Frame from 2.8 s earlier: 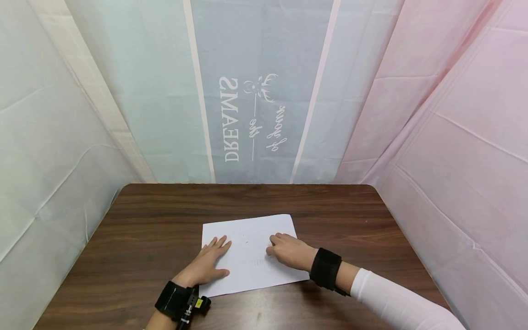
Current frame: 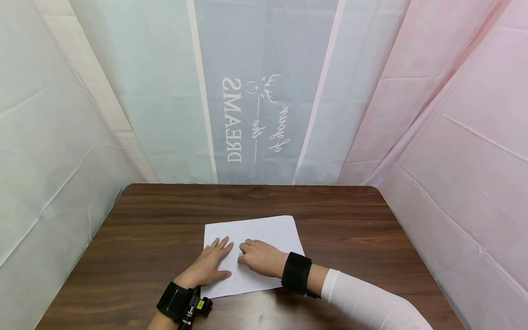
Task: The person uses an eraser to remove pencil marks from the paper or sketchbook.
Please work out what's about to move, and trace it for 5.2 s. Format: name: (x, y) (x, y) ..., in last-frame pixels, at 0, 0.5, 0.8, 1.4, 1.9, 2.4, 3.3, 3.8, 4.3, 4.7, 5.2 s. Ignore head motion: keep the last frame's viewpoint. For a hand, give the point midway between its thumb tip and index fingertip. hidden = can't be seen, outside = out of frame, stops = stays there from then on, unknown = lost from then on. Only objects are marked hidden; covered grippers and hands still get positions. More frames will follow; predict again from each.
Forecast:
small white eraser: (240, 265) (241, 264) (244, 264) (246, 264) (249, 264) (252, 264) (256, 263) (257, 263) (260, 263) (262, 262) (264, 262)
right hand: (247, 265) (248, 266) (250, 266) (254, 265) (256, 265) (259, 264) (264, 264) (266, 264) (268, 264) (270, 264) (273, 263)

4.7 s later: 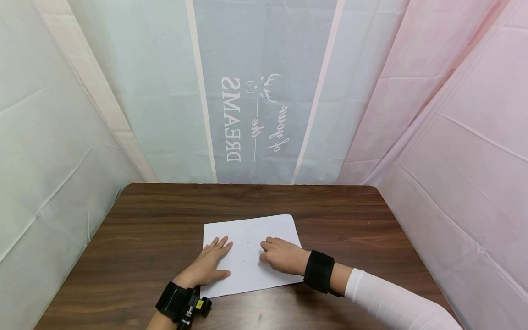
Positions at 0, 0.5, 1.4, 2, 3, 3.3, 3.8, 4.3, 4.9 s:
small white eraser: (262, 262) (264, 262) (267, 261) (269, 260) (267, 258) (250, 259) (243, 266) stops
right hand: (270, 263) (273, 263) (276, 262) (279, 262) (274, 262) (257, 263) (248, 270) (249, 270) (252, 270)

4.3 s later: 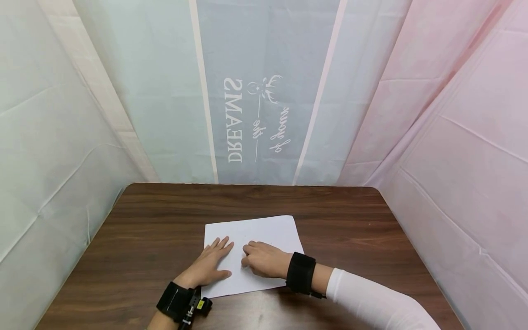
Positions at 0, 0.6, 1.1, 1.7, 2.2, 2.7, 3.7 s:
small white eraser: (244, 267) (247, 267) (249, 267) (252, 266) (256, 265) (259, 265) (264, 263)
right hand: (250, 270) (253, 270) (256, 270) (259, 270) (263, 270) (266, 269) (271, 268)

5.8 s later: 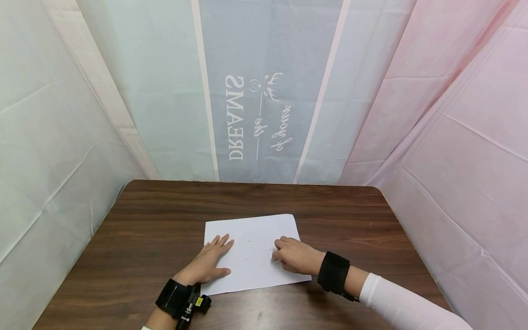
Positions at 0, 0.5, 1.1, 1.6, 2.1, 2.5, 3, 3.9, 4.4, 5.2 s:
small white eraser: (274, 260) (274, 261) (274, 261) (274, 261) (259, 251) (243, 245) (238, 239) (237, 239) (239, 238) (243, 238)
right hand: (282, 265) (282, 265) (282, 265) (282, 265) (265, 255) (248, 248) (243, 241) (241, 239) (243, 238) (248, 240)

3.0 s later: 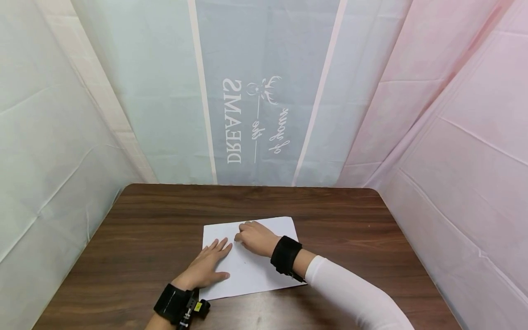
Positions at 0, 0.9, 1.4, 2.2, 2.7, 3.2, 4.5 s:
small white eraser: (237, 242) (235, 242) (237, 242) (241, 241) (244, 240) (247, 239) (255, 238)
right hand: (242, 245) (240, 242) (242, 242) (247, 243) (250, 241) (253, 240) (260, 239)

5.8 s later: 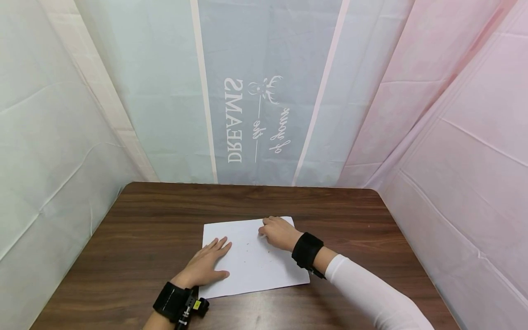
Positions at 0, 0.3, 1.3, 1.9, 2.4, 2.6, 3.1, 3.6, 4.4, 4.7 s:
white sheet of paper: (252, 256) (252, 256) (252, 256) (252, 256) (252, 256) (252, 256) (252, 256) (252, 260) (253, 265) (254, 271)

